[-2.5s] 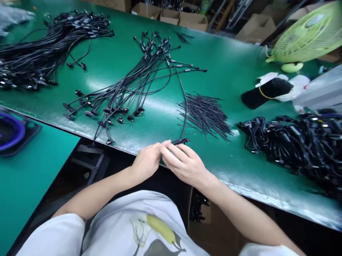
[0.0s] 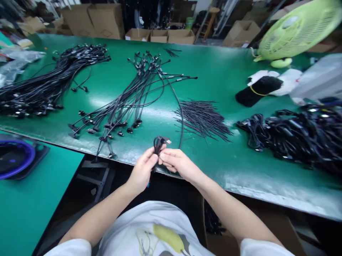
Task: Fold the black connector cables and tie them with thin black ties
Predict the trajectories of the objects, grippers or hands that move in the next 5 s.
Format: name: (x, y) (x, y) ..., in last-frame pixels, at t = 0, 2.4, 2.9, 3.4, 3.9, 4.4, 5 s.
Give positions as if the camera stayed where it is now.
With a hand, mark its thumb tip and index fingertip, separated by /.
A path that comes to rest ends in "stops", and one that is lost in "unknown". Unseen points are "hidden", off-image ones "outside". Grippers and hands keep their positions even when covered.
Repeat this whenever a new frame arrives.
black connector cable: (180, 108) (123, 108) (143, 150) (150, 154) (152, 150) (162, 162) (166, 168)
left hand: (156, 152)/(161, 146) (110, 143)/(114, 152) (119, 158)/(129, 165) (148, 163)/(155, 164) (148, 155)/(150, 164) (171, 179)/(170, 182) (169, 166)/(167, 175)

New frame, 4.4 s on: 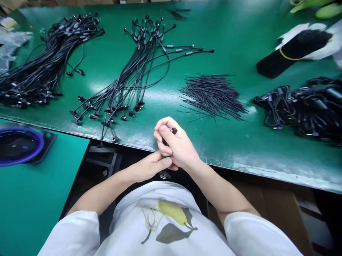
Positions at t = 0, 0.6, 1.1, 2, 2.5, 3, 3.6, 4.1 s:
black connector cable: (167, 144) (172, 149) (194, 148) (169, 129) (174, 131) (163, 157) (167, 128) (160, 138)
thin black tie: hidden hidden hidden (231, 99) (166, 130) (165, 133) (164, 136) (162, 135)
left hand: (176, 160)/(176, 163) (175, 147)/(172, 157) (183, 152)/(180, 164) (169, 130)/(169, 141) (174, 131)/(178, 127) (173, 147)/(169, 157) (166, 145)/(172, 132) (154, 141)/(169, 143)
right hand: (161, 123)/(161, 129) (180, 112)/(172, 129) (210, 121)/(194, 140) (237, 97)/(232, 99) (194, 131)/(194, 137) (176, 152)/(168, 147) (169, 139)/(171, 144) (164, 131)/(171, 141)

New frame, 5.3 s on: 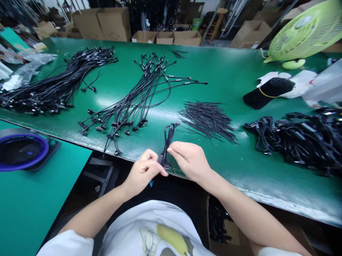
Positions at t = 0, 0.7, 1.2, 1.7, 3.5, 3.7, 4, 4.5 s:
black connector cable: (167, 144) (175, 156) outside hidden hidden hidden hidden hidden
black connector cable: hidden hidden hidden hidden (147, 86) (154, 142) (150, 130) (127, 123)
left hand: (158, 162)/(164, 168) (172, 157)/(176, 156) (153, 137)/(152, 124) (122, 114)/(120, 109) (90, 94)/(94, 100) (133, 118)/(138, 121) (130, 135)/(140, 142) (98, 126)/(104, 132)
right hand: (166, 152)/(172, 162) (178, 161)/(175, 154) outside unknown

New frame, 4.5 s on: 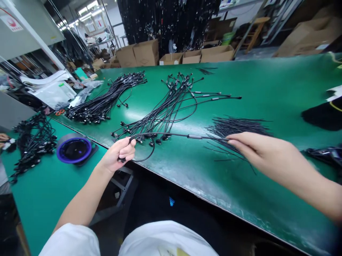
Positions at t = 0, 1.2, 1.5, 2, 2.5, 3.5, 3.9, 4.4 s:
black connector cable: (155, 137) (184, 157) (189, 165) (180, 157) (177, 154) (201, 181) (202, 182) (196, 186)
left hand: (132, 137)/(136, 142) (166, 146)/(176, 157) (176, 158)/(179, 174) (168, 153)/(172, 163) (167, 152)/(171, 156) (201, 190)/(201, 200) (200, 183)/(196, 195) (195, 191)/(188, 196)
right hand: (228, 147)/(223, 146) (198, 152)/(190, 157) (199, 151)/(191, 156) (189, 159)/(185, 148) (178, 166)/(178, 166) (197, 158)/(194, 160) (210, 151)/(199, 158) (200, 193)/(203, 196)

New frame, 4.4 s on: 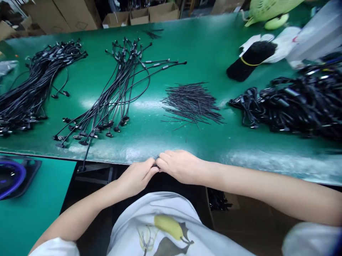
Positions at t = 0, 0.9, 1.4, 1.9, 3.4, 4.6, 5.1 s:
black connector cable: (157, 163) (163, 155) (148, 136) (152, 139) (142, 150) outside hidden
thin black tie: hidden hidden (200, 108) (146, 145) (144, 145) hidden hidden
left hand: (156, 168)/(152, 175) (159, 151)/(156, 162) (148, 137)/(151, 146) (146, 147)/(153, 143) (136, 153)/(144, 166) (140, 145)/(142, 137) (106, 127)/(107, 122)
right hand: (160, 168)/(164, 169) (168, 150)/(168, 149) (198, 110)/(196, 112) (150, 153)/(146, 154) (148, 144)/(152, 149) outside/(322, 88) unknown

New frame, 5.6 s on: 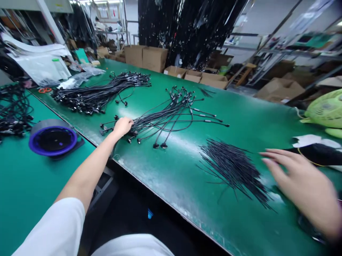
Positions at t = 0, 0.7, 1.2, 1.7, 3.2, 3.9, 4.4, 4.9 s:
black connector cable: hidden (120, 139) (127, 135) (96, 119) (166, 164) (143, 150) (166, 184) (168, 182)
left hand: (134, 122)/(134, 124) (111, 156)/(117, 146) (116, 147)/(118, 148) (57, 138)/(58, 144) (127, 138)/(130, 144) (116, 143)/(120, 147) (162, 174)/(167, 173) (167, 177)/(163, 200)

